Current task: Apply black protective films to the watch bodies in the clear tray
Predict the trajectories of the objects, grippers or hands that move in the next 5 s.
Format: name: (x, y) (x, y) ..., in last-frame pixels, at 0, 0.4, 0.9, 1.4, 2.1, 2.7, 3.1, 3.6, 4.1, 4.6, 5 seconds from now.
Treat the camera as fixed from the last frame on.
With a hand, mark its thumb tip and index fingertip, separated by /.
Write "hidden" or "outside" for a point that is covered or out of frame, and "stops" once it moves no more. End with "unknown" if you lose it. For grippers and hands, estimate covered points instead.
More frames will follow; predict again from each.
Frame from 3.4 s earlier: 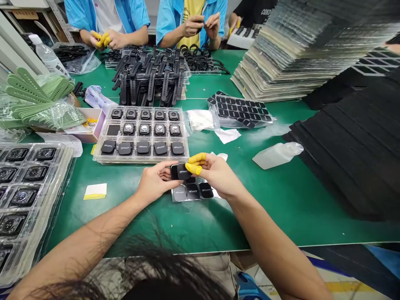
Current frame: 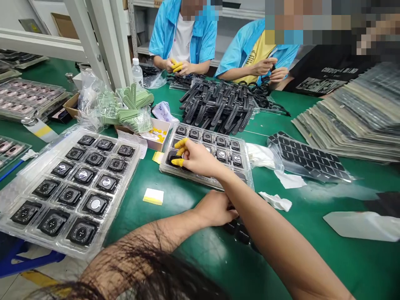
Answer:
black square watch body: (177, 153) (179, 144) stops
black square watch body: (188, 143) (188, 143) (188, 143) (191, 147) (191, 145) (244, 196) (238, 205) (238, 207) (240, 204) stops
small white wipe: (276, 201) (276, 201) (276, 201) (276, 201) (276, 201) (276, 201) (276, 201) (276, 201) (276, 201) (244, 204) (248, 203)
right hand: (174, 160)/(174, 150) (185, 138)/(184, 138) (182, 145)/(181, 140) (191, 152)/(193, 143) (195, 149)/(193, 137) (249, 191)/(250, 185) (241, 205)/(241, 203) (242, 202)/(243, 201) (283, 209)/(287, 208) (254, 206)/(247, 207) (250, 206)/(246, 207)

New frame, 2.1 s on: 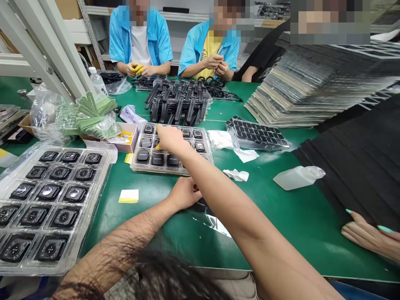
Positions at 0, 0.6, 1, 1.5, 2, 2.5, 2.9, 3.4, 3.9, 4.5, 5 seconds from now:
black square watch body: (159, 143) (207, 179) (206, 187) (206, 189) (207, 186) (204, 185) (205, 184) (205, 185) (206, 186) (206, 184) (204, 180)
sheet of black protective films: (200, 205) (200, 205) (200, 205) (200, 205) (200, 205) (200, 205) (200, 205) (200, 205) (200, 205) (200, 205) (216, 191)
small white wipe: (236, 175) (236, 175) (236, 175) (236, 175) (236, 175) (205, 185) (207, 184) (206, 182) (209, 188) (231, 169) (229, 170)
left hand: (202, 193)/(199, 194) (214, 196)/(205, 178) (211, 197)/(203, 175) (215, 199)/(207, 182) (217, 199)/(209, 181) (213, 197)/(209, 180) (212, 196)/(208, 180) (212, 197)/(208, 180) (212, 198)/(209, 181) (213, 191)/(205, 178) (213, 188)/(203, 173)
right hand: (162, 146)/(159, 136) (206, 173)/(208, 168) (206, 187)/(206, 185) (205, 183)/(206, 183) (241, 182)/(244, 180) (214, 184)/(209, 187) (210, 185)/(208, 187) (210, 186)/(208, 187) (214, 188)/(213, 190) (228, 170)/(229, 167) (220, 177)/(219, 177)

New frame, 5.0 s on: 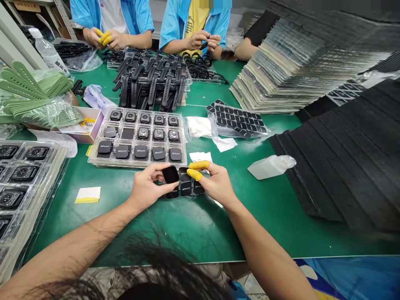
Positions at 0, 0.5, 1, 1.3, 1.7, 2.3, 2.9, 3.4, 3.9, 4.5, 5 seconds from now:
black square watch body: (170, 174) (172, 179) (174, 182) (174, 181) (174, 181) (177, 182) (182, 165) (126, 133) stops
black square watch body: (143, 133) (143, 133) (143, 133) (143, 133) (143, 133) (143, 133) (143, 133) (145, 136) (143, 135) (179, 179) (176, 180)
sheet of black protective films: (186, 184) (183, 199) stops
black protective film: (184, 174) (179, 180) (175, 182) (175, 181) (174, 181) (176, 182) hidden hidden hidden hidden hidden
left hand: (178, 183)/(170, 166) (175, 190)/(176, 173) (175, 191)/(178, 173) (175, 191)/(178, 173) (176, 190)/(178, 173) (177, 194)/(179, 176) (175, 193)/(180, 172) (173, 193)/(183, 175) (172, 190)/(181, 174) (181, 193)/(176, 168) (177, 190)/(177, 172)
right hand: (187, 171)/(187, 170) (183, 178)/(189, 172) (174, 182)/(181, 176) (175, 182)/(181, 176) (174, 181)/(181, 176) (175, 173)/(180, 181) (172, 164)/(181, 161) (144, 135)/(147, 130) (143, 138)/(145, 135) (177, 170)/(175, 170) (179, 178)/(179, 176)

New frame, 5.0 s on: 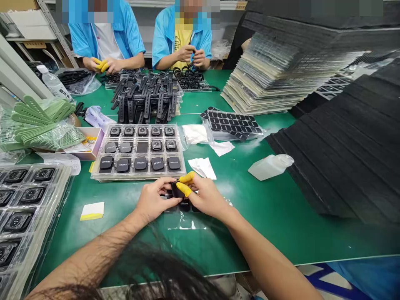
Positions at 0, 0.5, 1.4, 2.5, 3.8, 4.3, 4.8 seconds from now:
black square watch body: (177, 189) (176, 189) (175, 188) (175, 190) (185, 197) (186, 201) (178, 191)
sheet of black protective films: (185, 204) (185, 204) (185, 204) (185, 204) (192, 199) (198, 199) (198, 199)
small white wipe: (202, 167) (202, 167) (182, 181) (175, 189) (202, 175) stops
black protective film: hidden hidden hidden hidden (182, 186) (195, 165) (182, 191)
left hand: (180, 199)/(178, 181) (177, 197)/(176, 182) (179, 199)/(177, 181) (181, 200)/(178, 182) (184, 211)/(193, 206) (188, 211)/(188, 193) (183, 203)/(180, 184)
right hand: (180, 187)/(180, 185) (179, 185)/(178, 186) (186, 180)/(183, 182) (180, 183)/(179, 184) (190, 180)/(186, 181) (203, 168)/(203, 168) (181, 189)/(185, 184)

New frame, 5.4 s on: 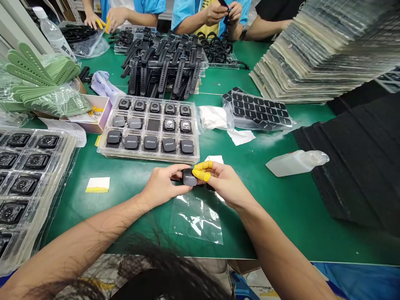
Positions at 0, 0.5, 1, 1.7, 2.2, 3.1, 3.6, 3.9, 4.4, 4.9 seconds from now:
black square watch body: (188, 176) (188, 176) (190, 176) (190, 177) (153, 123) stops
black square watch body: (169, 125) (169, 125) (169, 125) (169, 125) (170, 126) (171, 127) (191, 181) (188, 179) (187, 174) (186, 173)
left hand: (190, 188)/(192, 169) (189, 188)/(192, 169) (191, 192)/(194, 171) (194, 186)/(196, 170) (194, 193)/(197, 176) (190, 187)/(195, 176) (193, 191)/(190, 164) (193, 189)/(192, 169) (193, 186)/(187, 168) (191, 186)/(188, 167)
right hand: (191, 176)/(195, 171) (190, 174)/(195, 171) (182, 180)/(188, 177) (185, 173)/(190, 177) (158, 116)/(161, 116) (168, 119)/(164, 117) (188, 176)/(190, 173) (197, 169)/(197, 172) (222, 166)/(224, 169) unknown

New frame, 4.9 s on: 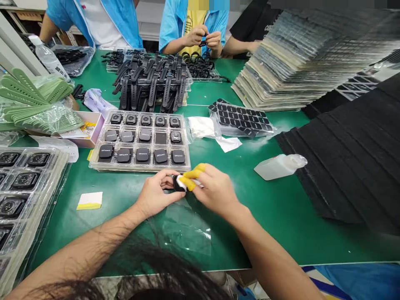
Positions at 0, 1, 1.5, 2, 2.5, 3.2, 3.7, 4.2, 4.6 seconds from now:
black square watch body: (179, 183) (181, 184) (181, 186) (177, 179) (181, 185) (180, 185) (180, 185) (182, 185) (169, 136)
sheet of black protective films: (198, 194) (198, 194) (194, 181) (193, 180) hidden hidden hidden hidden (190, 189)
small white wipe: (204, 169) (199, 164) (234, 161) stops
black protective film: hidden hidden (209, 182) (207, 181) (184, 187) (181, 186) (180, 184) (182, 184) hidden

